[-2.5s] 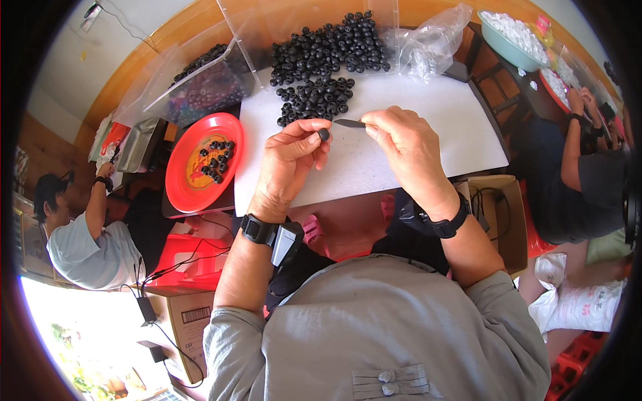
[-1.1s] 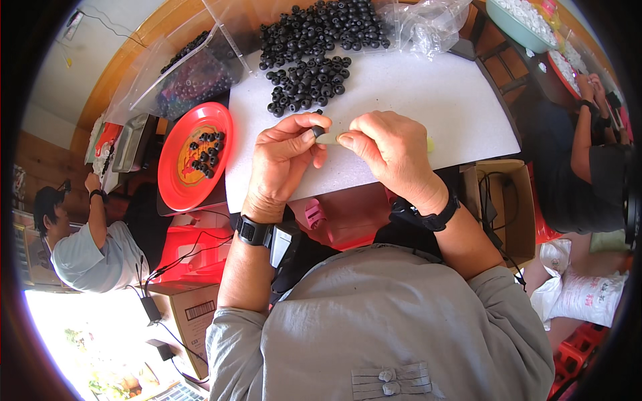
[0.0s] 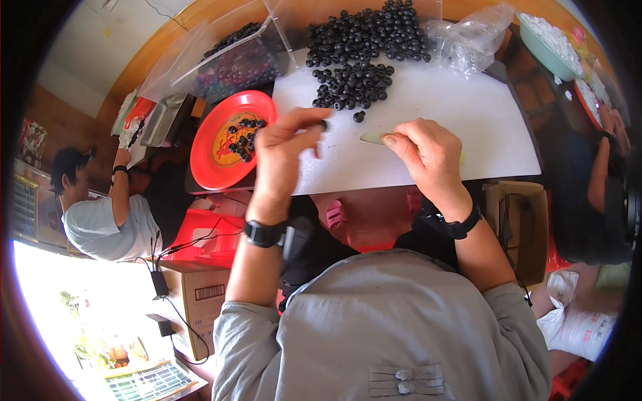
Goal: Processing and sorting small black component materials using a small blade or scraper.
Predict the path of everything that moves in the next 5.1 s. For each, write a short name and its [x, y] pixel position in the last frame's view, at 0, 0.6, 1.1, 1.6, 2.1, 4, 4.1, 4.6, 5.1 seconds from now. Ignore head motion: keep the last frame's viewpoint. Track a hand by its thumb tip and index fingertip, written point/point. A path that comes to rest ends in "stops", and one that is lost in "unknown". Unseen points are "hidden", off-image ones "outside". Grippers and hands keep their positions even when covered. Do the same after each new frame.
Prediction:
small knife with yellow-green handle: [378, 138] [401, 125] [394, 130] [398, 130] [396, 133] [390, 126] stops
small black round component: [359, 116] [356, 116] [344, 134] [351, 133] [343, 128] [373, 130] stops
left hand: [317, 130]/[325, 113] [343, 120]/[343, 113] [332, 136]/[350, 128] [333, 133]/[337, 126] [339, 130]/[340, 124] [364, 128]/[380, 118] stops
right hand: [387, 136]/[399, 139] [408, 124]/[423, 133] [400, 131]/[416, 138] [406, 131]/[420, 136] [402, 134]/[420, 139] [397, 126]/[414, 133] stops

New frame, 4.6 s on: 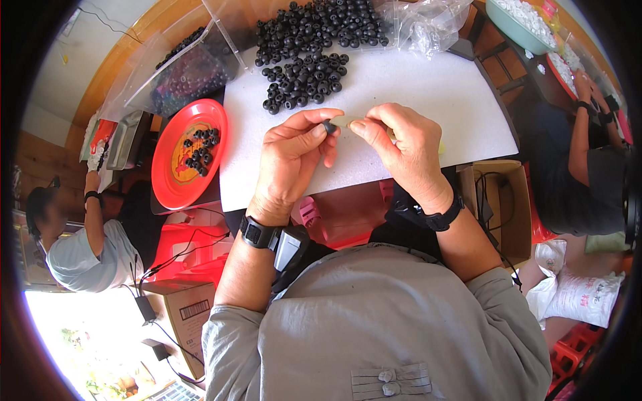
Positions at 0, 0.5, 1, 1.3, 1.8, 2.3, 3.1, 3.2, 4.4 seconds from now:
left hand: [321, 127]/[335, 113] [321, 128]/[335, 112] [319, 128]/[334, 112] [319, 129]/[334, 113] [319, 127]/[332, 113] [323, 128]/[337, 114] [196, 136]/[197, 125] [209, 139]/[211, 123] [309, 139]/[319, 105]

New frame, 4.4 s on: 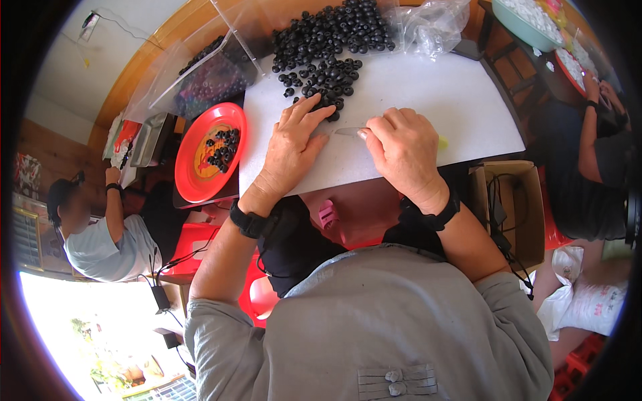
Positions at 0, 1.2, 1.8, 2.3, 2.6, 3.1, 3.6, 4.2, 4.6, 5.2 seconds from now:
small knife with yellow-green handle: [353, 131] [351, 151] [358, 154] [388, 150] [403, 151] [391, 141] [348, 119] [345, 125] [345, 128] [345, 136]
small black round component: hidden [296, 142] [291, 140] [289, 139] [289, 140] [321, 133] [331, 132] stops
left hand: [322, 140]/[332, 108] [299, 149]/[299, 142] [284, 142]/[289, 133] [289, 141]/[285, 135] [290, 143]/[285, 137] [315, 134]/[327, 124] [323, 133]/[336, 120] stops
right hand: [364, 132]/[376, 135] [364, 147]/[376, 148] [371, 152]/[379, 151] [398, 152]/[406, 152] [411, 152]/[420, 151] [401, 137]/[413, 136] [354, 120]/[375, 128] [351, 124]/[376, 132] [351, 128]/[376, 133] [355, 133]/[374, 134]

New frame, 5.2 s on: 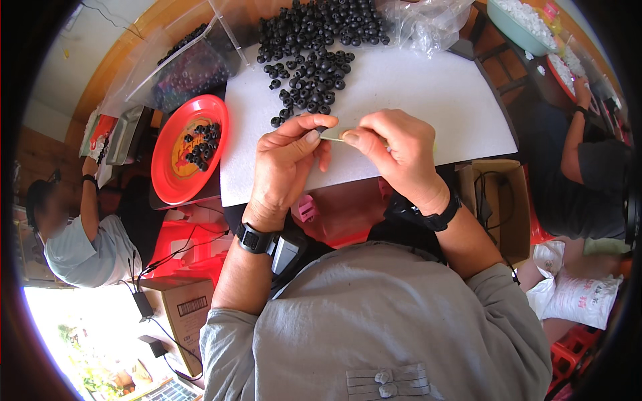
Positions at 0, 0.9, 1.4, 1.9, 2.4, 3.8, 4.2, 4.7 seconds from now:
small knife with yellow-green handle: [337, 134] [343, 123] [337, 130] [337, 128] [336, 130] [338, 133] [340, 130] [375, 121]
left hand: [314, 134]/[328, 118] [314, 133]/[327, 115] [311, 135]/[327, 118] [311, 137]/[327, 119] [312, 135]/[326, 118] [278, 139]/[278, 132] [296, 141]/[297, 134] [299, 135]/[297, 127]
right hand: [347, 131]/[367, 133] [347, 126]/[373, 130] [341, 135]/[371, 136] [348, 129]/[368, 131] [342, 134]/[370, 134] [348, 133]/[373, 137] [352, 130]/[362, 129] [389, 128]/[392, 125]

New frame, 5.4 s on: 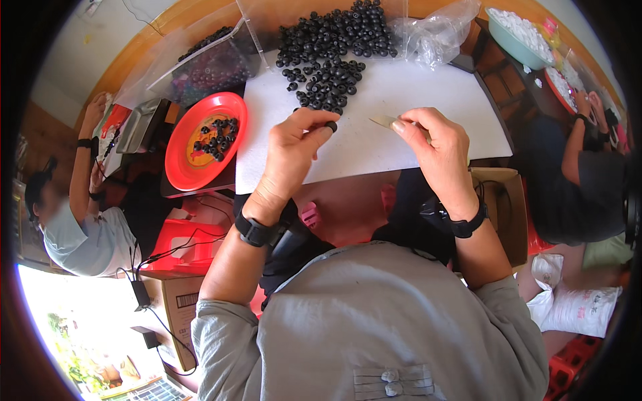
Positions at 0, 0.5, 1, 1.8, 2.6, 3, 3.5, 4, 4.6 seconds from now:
small knife with yellow-green handle: [387, 121] [358, 110] [350, 122] [350, 128] [350, 127] [348, 136] stops
left hand: [327, 132]/[335, 122] [333, 125]/[349, 119] [329, 130]/[342, 115] [329, 131]/[341, 116] [330, 133]/[343, 118] [322, 131]/[333, 115] [216, 131]/[220, 119] [290, 128]/[289, 122] [291, 134]/[290, 123]
right hand: [396, 124]/[405, 123] [366, 110]/[382, 122] [356, 121]/[381, 131] [358, 126]/[380, 135] [356, 127]/[383, 136] [353, 137]/[380, 141] [356, 133]/[376, 139] [356, 135]/[375, 140] [352, 140]/[380, 143]

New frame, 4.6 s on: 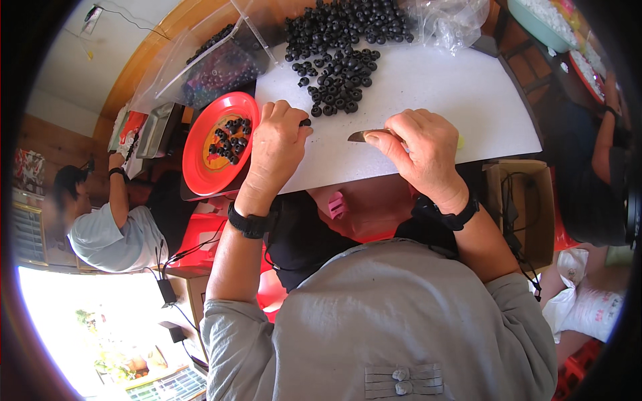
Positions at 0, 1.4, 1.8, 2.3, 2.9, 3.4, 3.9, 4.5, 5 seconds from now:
small knife with yellow-green handle: [363, 136] [361, 124] [360, 128] [362, 125] [363, 137] [359, 141] [358, 142] [365, 118] [363, 121]
small black round component: [305, 123] [343, 131] [343, 131] [342, 131] [295, 125] hidden hidden hidden hidden
small black round component: hidden [317, 111] [317, 111] [317, 111] [317, 111] [317, 111] [318, 118] [340, 128] [343, 131]
left hand: [306, 130]/[305, 120] [338, 130]/[352, 111] [338, 131]/[352, 118] [337, 133]/[351, 116] [295, 127]/[300, 107] [299, 122]/[302, 110] [314, 124]/[317, 112] [338, 131]/[347, 115] [339, 133]/[351, 114]
right hand: [368, 137]/[399, 139] [367, 122]/[396, 131] [366, 129]/[396, 136] [368, 123]/[394, 131] [370, 134]/[397, 140] [366, 141]/[393, 142] [363, 143]/[393, 144] [372, 118]/[398, 130] [368, 120]/[396, 130]

